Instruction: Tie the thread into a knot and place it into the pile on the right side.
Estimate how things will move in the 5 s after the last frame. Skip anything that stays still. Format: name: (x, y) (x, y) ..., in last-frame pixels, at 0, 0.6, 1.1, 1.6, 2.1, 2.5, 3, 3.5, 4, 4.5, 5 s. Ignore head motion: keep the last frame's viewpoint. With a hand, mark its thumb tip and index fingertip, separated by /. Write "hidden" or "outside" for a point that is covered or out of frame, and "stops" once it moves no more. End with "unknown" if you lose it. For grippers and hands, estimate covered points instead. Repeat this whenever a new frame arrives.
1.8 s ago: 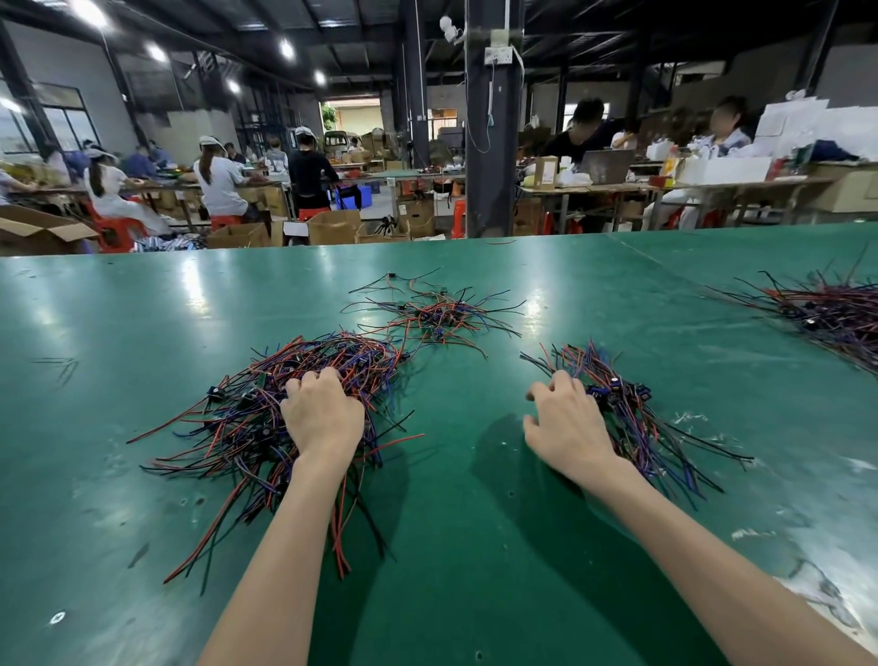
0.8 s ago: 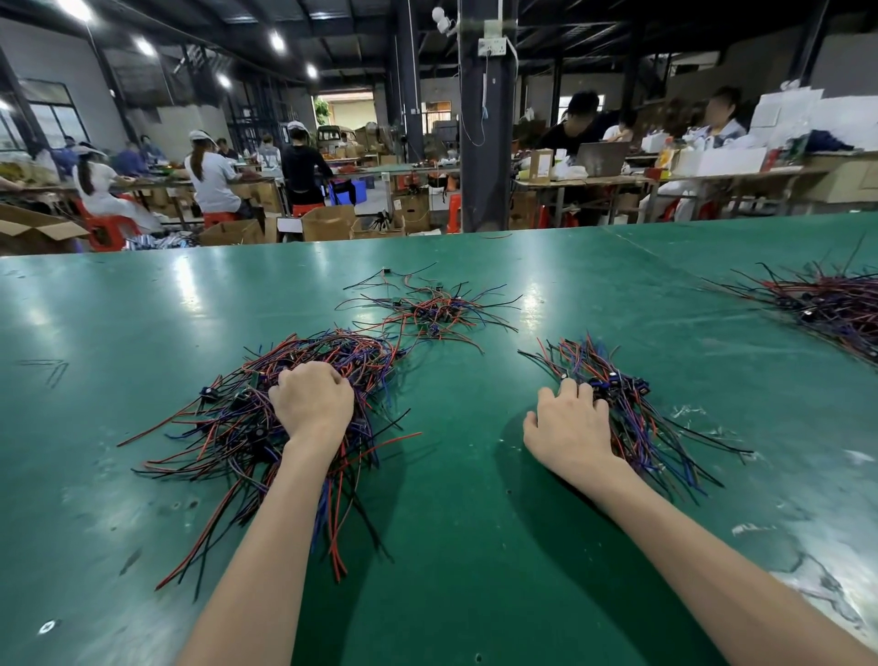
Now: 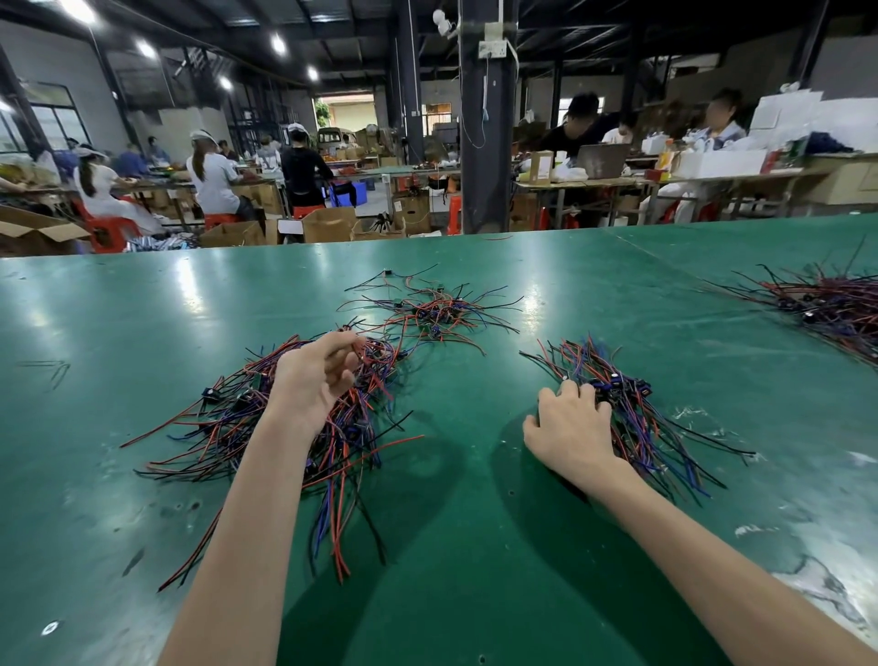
red, black and blue wires with small black module: (343, 368) (496, 375) (503, 389) (487, 427) (499, 441) (488, 445) (498, 451) (502, 447) (501, 448) (499, 448) (497, 438)
left hand: (356, 338)/(362, 340) (496, 427)/(504, 415) (489, 389)/(502, 404) (478, 398)/(480, 389) (480, 397)/(479, 411) (471, 388)/(476, 399) (479, 403)/(484, 402) (470, 391)/(468, 391) (454, 378)/(449, 379) (421, 363)/(416, 368) (417, 344)/(415, 354)
right hand: (532, 411)/(547, 410) (500, 369)/(482, 386) (506, 390)/(486, 380) (473, 409)/(471, 419) (478, 426)/(481, 434) (472, 424)/(485, 433) (478, 431)/(485, 438) (478, 427)/(489, 438) (474, 430)/(485, 441) (472, 432)/(484, 442) (472, 415)/(486, 430)

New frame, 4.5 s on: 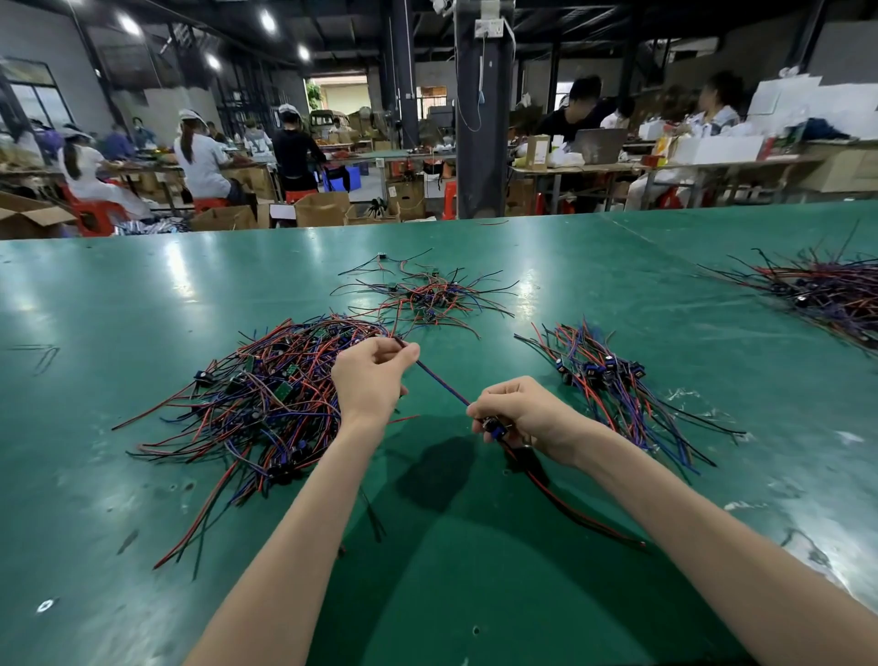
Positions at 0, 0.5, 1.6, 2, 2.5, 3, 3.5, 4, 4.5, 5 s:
red, black and blue wires with small black module: (494, 428) (492, 418) (484, 428) (483, 432) (481, 438) (469, 442) (480, 416) (497, 394) (458, 369) (453, 365)
left hand: (416, 345)/(411, 349) (412, 325)/(410, 335) (400, 327)/(402, 340) (402, 328)/(405, 340) (392, 335)/(398, 341) (383, 325)/(395, 337) (418, 331)/(435, 353) (504, 406)/(501, 412) (471, 381)/(464, 386) (462, 379)/(460, 378)
right hand: (467, 412)/(479, 422) (467, 396)/(481, 410) (456, 406)/(468, 421) (457, 411)/(471, 425) (454, 418)/(467, 431) (441, 419)/(460, 430) (459, 388)/(464, 405) (480, 363)/(475, 381) (465, 407)/(469, 408) (459, 414)/(461, 422)

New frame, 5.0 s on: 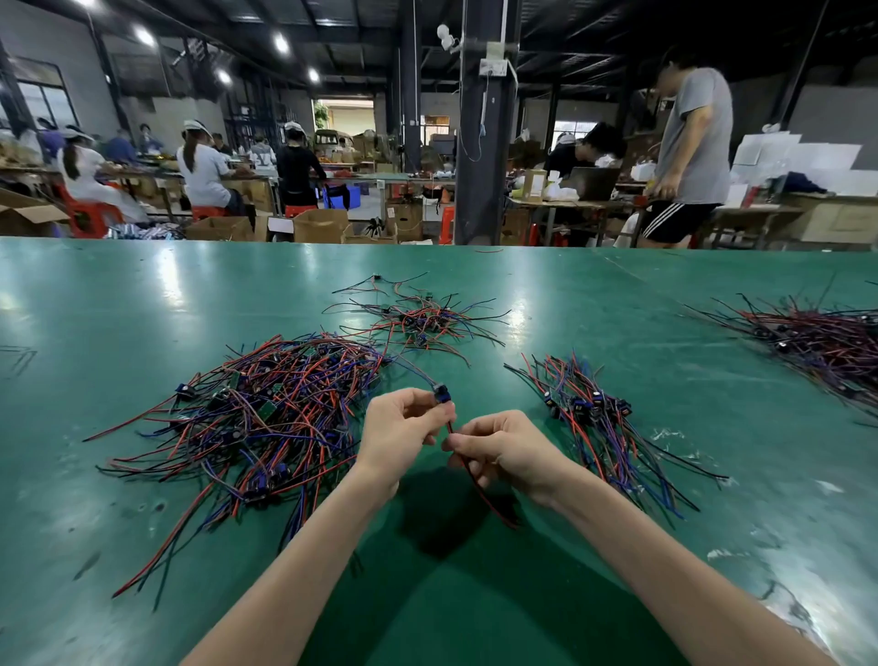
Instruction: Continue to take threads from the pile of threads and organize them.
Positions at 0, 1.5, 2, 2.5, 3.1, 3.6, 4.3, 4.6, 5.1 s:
red, black and blue wires with small black module: (442, 394) (369, 355) (443, 388) (388, 366) (378, 358) (396, 364) (498, 352) (556, 404) (571, 409)
left hand: (450, 408)/(448, 407) (381, 361)/(372, 365) (453, 402)/(450, 406) (401, 374)/(394, 374) (392, 367)/(382, 368) (410, 372)/(402, 376) (459, 397)/(469, 408) (458, 403)/(475, 413) (472, 434)/(484, 433)
right hand: (445, 444)/(447, 453) (442, 445)/(440, 455) (441, 420)/(444, 435) (433, 458)/(447, 468) (435, 461)/(448, 465) (432, 459)/(438, 480) (492, 381)/(491, 394) (560, 405)/(577, 424) (583, 400)/(598, 411)

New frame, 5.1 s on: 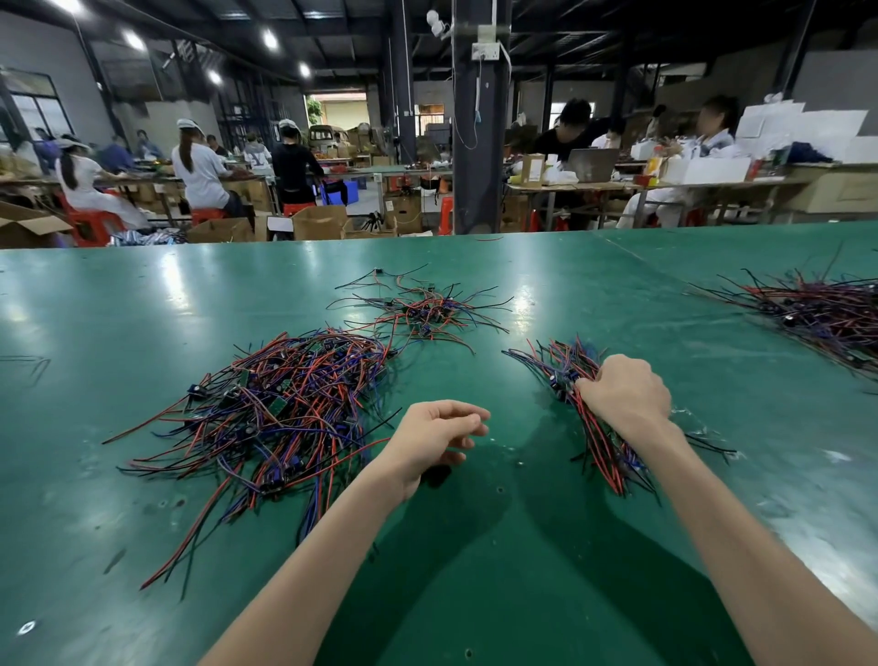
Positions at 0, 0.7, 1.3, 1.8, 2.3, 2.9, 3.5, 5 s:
red, black and blue wires with small black module: hidden hidden hidden (390, 363) (470, 386) (515, 371) (483, 421) (472, 452)
left hand: (479, 420)/(490, 418) (470, 424)/(484, 428) (351, 423)/(352, 413) (399, 368)/(389, 362) (469, 399)/(473, 353) (495, 421)/(492, 423) (470, 389)/(477, 400) (385, 348)/(386, 360)
right hand: (588, 382)/(604, 392) (530, 388)/(528, 387) (478, 420)/(474, 407) (480, 413)/(476, 405) (481, 374)/(463, 383) (515, 358)/(510, 358) (471, 400)/(458, 415) (447, 437)/(466, 449)

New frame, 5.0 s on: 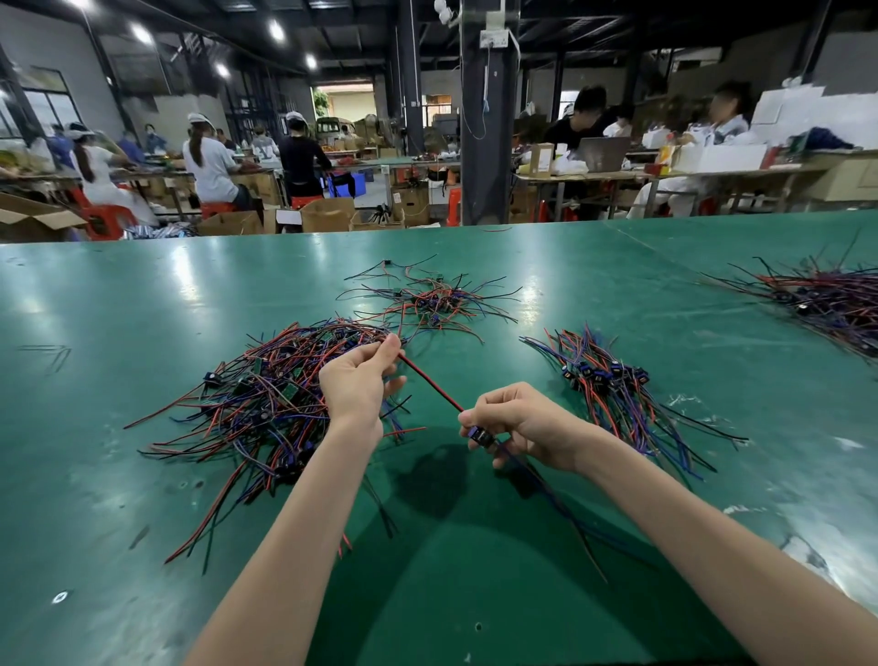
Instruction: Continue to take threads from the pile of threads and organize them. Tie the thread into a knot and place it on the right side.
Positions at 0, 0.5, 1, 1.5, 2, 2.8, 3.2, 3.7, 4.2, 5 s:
red, black and blue wires with small black module: (481, 437) (484, 439) (481, 429) (492, 402) (487, 406) (512, 450) (464, 401) (476, 388) (468, 370) (426, 340)
left hand: (396, 335)/(397, 347) (398, 330)/(414, 350) (427, 337)/(431, 345) (490, 386)/(495, 391) (495, 380)/(502, 391) (525, 437)/(527, 448) (471, 379)/(473, 386) (480, 366)/(487, 384) (481, 382)/(483, 379) (438, 351)/(440, 348)
right hand: (456, 422)/(476, 433) (458, 426)/(474, 440) (458, 411)/(470, 425) (482, 381)/(482, 380) (484, 381)/(483, 382) (536, 354)/(537, 358) (468, 398)/(472, 412) (466, 399)/(472, 405) (467, 403)/(468, 407) (452, 430)/(459, 438)

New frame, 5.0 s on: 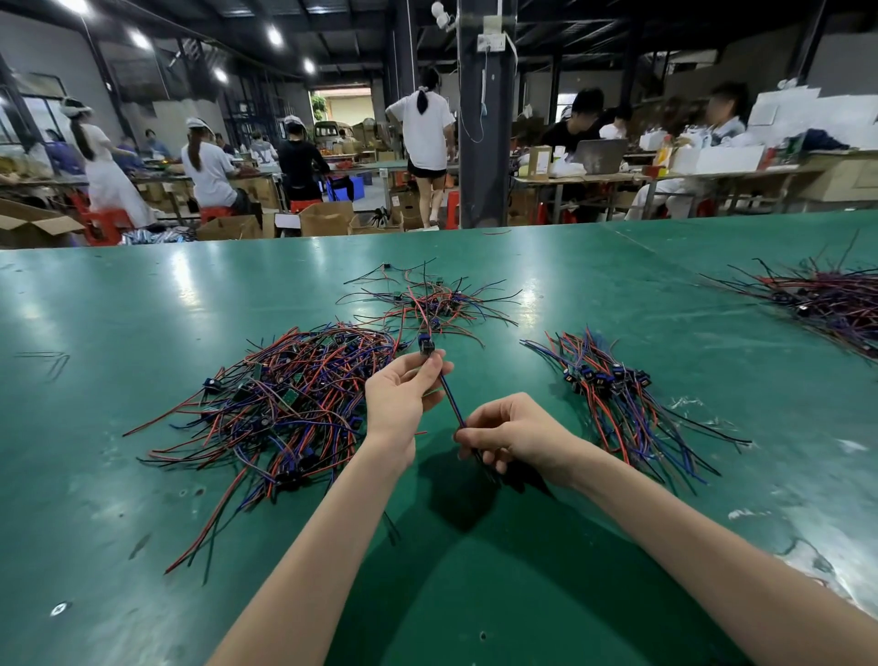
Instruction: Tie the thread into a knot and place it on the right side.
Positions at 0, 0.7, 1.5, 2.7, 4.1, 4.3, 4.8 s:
red, black and blue wires with small black module: (427, 345) (404, 339) (491, 384) (402, 339) (485, 364) (489, 370) (578, 359)
left hand: (438, 356)/(441, 353) (418, 351)/(420, 347) (499, 399)/(504, 398) (418, 347)/(424, 348) (499, 380)/(507, 383) (509, 387)/(517, 394) (562, 438)/(565, 449)
right hand: (454, 435)/(460, 443) (454, 446)/(459, 453) (481, 377)/(489, 385) (455, 435)/(447, 439) (492, 348)/(484, 387) (488, 354)/(491, 378) (564, 331)/(566, 338)

